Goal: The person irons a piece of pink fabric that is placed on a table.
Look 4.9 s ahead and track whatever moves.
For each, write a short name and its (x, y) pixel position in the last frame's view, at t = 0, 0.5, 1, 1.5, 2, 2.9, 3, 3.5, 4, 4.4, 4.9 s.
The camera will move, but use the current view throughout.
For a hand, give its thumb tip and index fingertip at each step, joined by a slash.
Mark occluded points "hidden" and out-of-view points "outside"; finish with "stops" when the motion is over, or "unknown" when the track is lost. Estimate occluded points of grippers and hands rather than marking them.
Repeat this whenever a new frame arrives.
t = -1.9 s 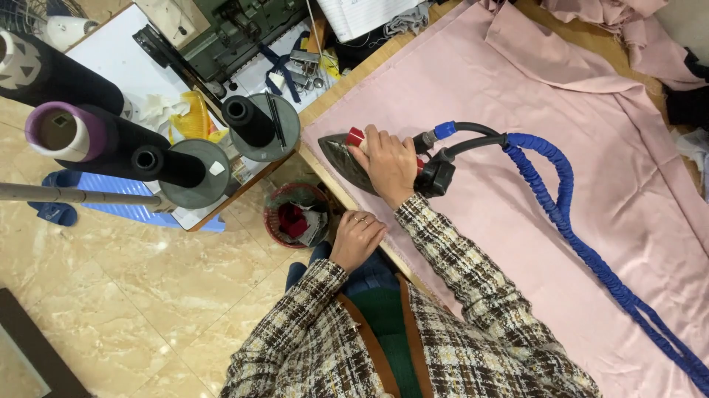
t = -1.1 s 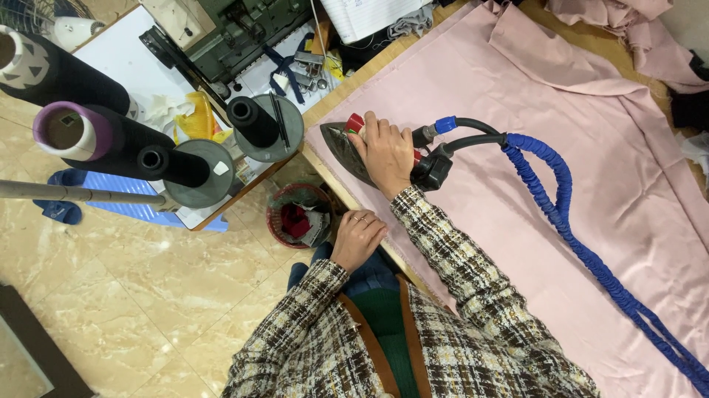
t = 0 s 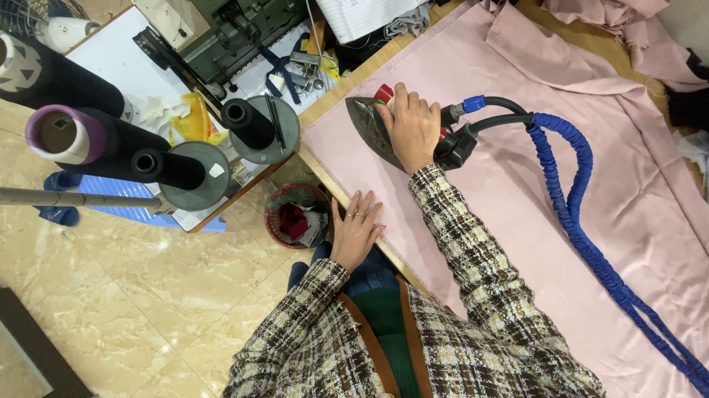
black steam iron with red handle: (407, 132) (407, 131) (408, 142) (405, 169) (409, 196) (430, 221) (433, 215) (445, 156) (448, 133) (449, 126) (447, 108)
blue fabric-wrapped iron hose: (569, 205) (570, 205) (571, 214) (573, 227) (580, 235) (595, 235) (597, 234) (602, 219) (603, 211) (603, 206) (598, 198)
left hand: (385, 227)/(381, 205) (384, 227)/(381, 206) (383, 231)/(380, 209) (382, 228)/(378, 213) (362, 223)/(356, 221) (370, 215)/(362, 203) (374, 214)/(363, 199) (400, 208)/(385, 180) (405, 203)/(388, 173) (403, 200)/(387, 172) (391, 181)/(382, 149)
right hand: (374, 105)/(399, 86) (375, 104)/(401, 85) (374, 118)/(400, 98) (371, 156)/(393, 130) (374, 186)/(396, 161) (395, 214)/(416, 188) (398, 205)/(421, 181) (415, 133)/(442, 118) (419, 104)/(446, 87) (422, 95)/(449, 80) (425, 75)/(454, 62)

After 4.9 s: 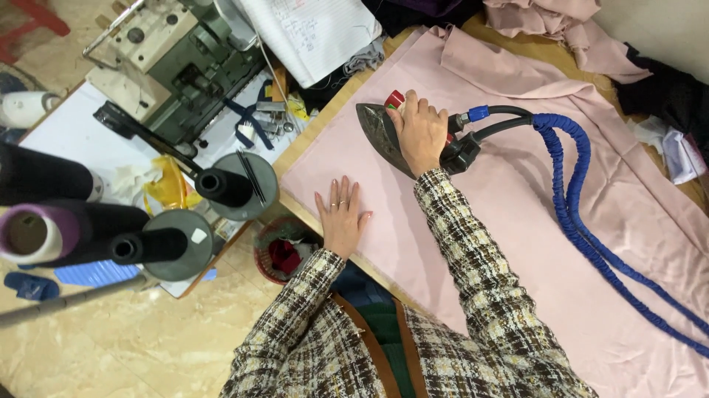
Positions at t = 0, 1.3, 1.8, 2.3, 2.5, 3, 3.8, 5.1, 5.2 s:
black steam iron with red handle: (412, 137) (444, 228) (479, 160) (489, 127) (496, 124) (490, 155) (495, 184) (448, 78) (447, 78)
blue fabric-wrapped iron hose: (568, 205) (600, 220) (602, 184) (604, 180) (605, 179) (605, 178) (608, 187) (597, 150) (596, 149)
left hand: (371, 212)/(357, 184) (363, 187)/(353, 159) (362, 192)/(353, 160) (382, 218)/(379, 182) (387, 231)/(387, 194) (404, 226)/(411, 195) (396, 226)/(409, 196) (394, 234)/(413, 194) (394, 233)/(412, 193)
right hand: (385, 110)/(411, 94) (419, 216)/(443, 198) (457, 137)/(486, 121) (473, 95)/(498, 86) (481, 91)/(505, 81) (467, 136)/(492, 120) (472, 169)/(498, 154) (431, 45)/(458, 31) (429, 44)/(457, 31)

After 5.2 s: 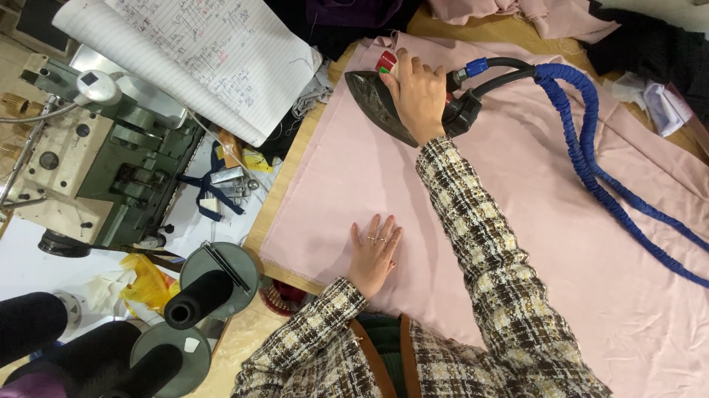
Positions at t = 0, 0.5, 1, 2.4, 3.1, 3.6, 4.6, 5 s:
black steam iron with red handle: (408, 104) (412, 91) (402, 143) (504, 119) (497, 208) (500, 207) (540, 155) (558, 143)
blue fabric-wrapped iron hose: (583, 157) (581, 159) (576, 170) (608, 168) (615, 188) (618, 194) (632, 187) (631, 196)
left hand: (393, 266)/(401, 226) (403, 258)/(396, 225) (390, 261)/(391, 224) (392, 264)/(391, 225) (398, 282)/(405, 244) (399, 299)/(410, 263) (445, 327)/(453, 296) (453, 333)/(452, 321)
right hand: (380, 72)/(406, 52) (390, 53)/(415, 38) (371, 129)/(389, 106) (483, 87)/(505, 74) (473, 195)/(494, 180) (472, 192)/(494, 172) (515, 122)/(542, 112) (535, 109)/(562, 99)

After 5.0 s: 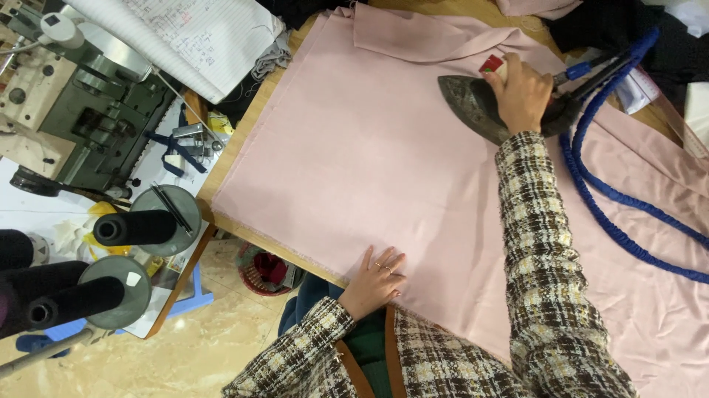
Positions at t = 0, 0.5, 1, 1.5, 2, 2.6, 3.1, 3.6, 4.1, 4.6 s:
black steam iron with red handle: (506, 106) (536, 130) (530, 184) (470, 243) (458, 255) (456, 260) (463, 268) (473, 271) (512, 262) (535, 323)
blue fabric-wrapped iron hose: (576, 157) (593, 189) (618, 193) (599, 195) (596, 200) (599, 210) (607, 215) (643, 258) (660, 272) (688, 285)
left hand: (399, 294)/(399, 283) (405, 300)/(403, 297) (424, 311)/(420, 304) (439, 322)/(436, 315) (433, 325)/(431, 312) (414, 311)/(416, 294) (415, 307)/(417, 291) (416, 306)/(415, 288) (431, 308)/(425, 289) (435, 294)/(433, 278)
right hand: (483, 71)/(508, 60) (516, 92)/(542, 85) (503, 163)/(529, 144) (438, 241)/(453, 215) (423, 251)/(441, 224) (422, 250)/(442, 227) (429, 254)/(451, 233) (437, 255)/(461, 235) (477, 240)/(507, 225) (499, 310)/(519, 294)

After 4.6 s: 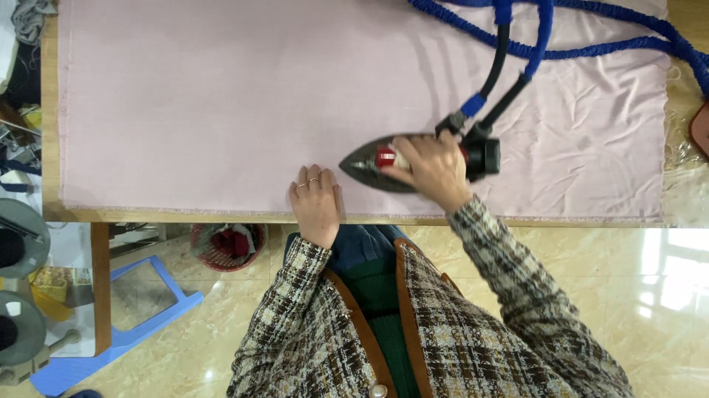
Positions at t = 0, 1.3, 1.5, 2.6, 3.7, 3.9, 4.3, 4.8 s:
black steam iron with red handle: (419, 164) (479, 128) (486, 167) (556, 169) (564, 113) (568, 100) (594, 100) (637, 101)
blue fabric-wrapped iron hose: (532, 44) (577, 44) (589, 33) (638, 37) (650, 26) (656, 26) (671, 27) (701, 35)
left hand: (338, 187)/(326, 172) (380, 176)/(357, 147) (395, 172)/(375, 142) (434, 182)/(414, 152) (433, 187)/(431, 149) (439, 185)/(436, 149) (520, 212)/(525, 185) (559, 232)/(563, 220)
right hand: (381, 168)/(395, 143) (442, 124)/(462, 98) (451, 171)/(467, 148) (523, 170)/(540, 141) (537, 95)/(561, 72) (541, 82)/(566, 59) (563, 90)/(582, 63) (609, 89)/(629, 64)

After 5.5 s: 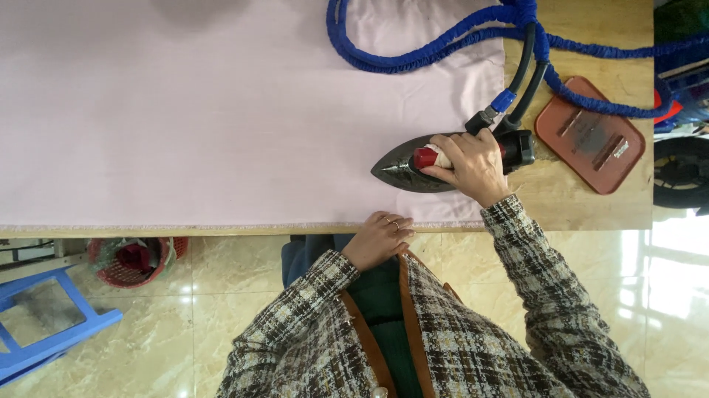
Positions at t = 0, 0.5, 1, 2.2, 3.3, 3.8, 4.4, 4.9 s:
black steam iron with red handle: (452, 161) (467, 184) (463, 200) (453, 181) (459, 134) stops
blue fabric-wrapped iron hose: (482, 31) (500, 39) (504, 50) (511, 54) (493, 30) (486, 14) outside outside
left hand: (409, 246)/(411, 234) (415, 248)/(413, 243) (419, 253)/(418, 248) (374, 199)/(372, 189) (381, 206)/(378, 191) (361, 190)/(359, 173) (347, 177)/(342, 157) (345, 174)/(342, 153)
right hand: (420, 171)/(434, 141) (441, 197)/(454, 170) (437, 214)/(449, 188) (423, 176)/(445, 155) (430, 127)/(449, 103) (408, 79)/(416, 56) outside outside

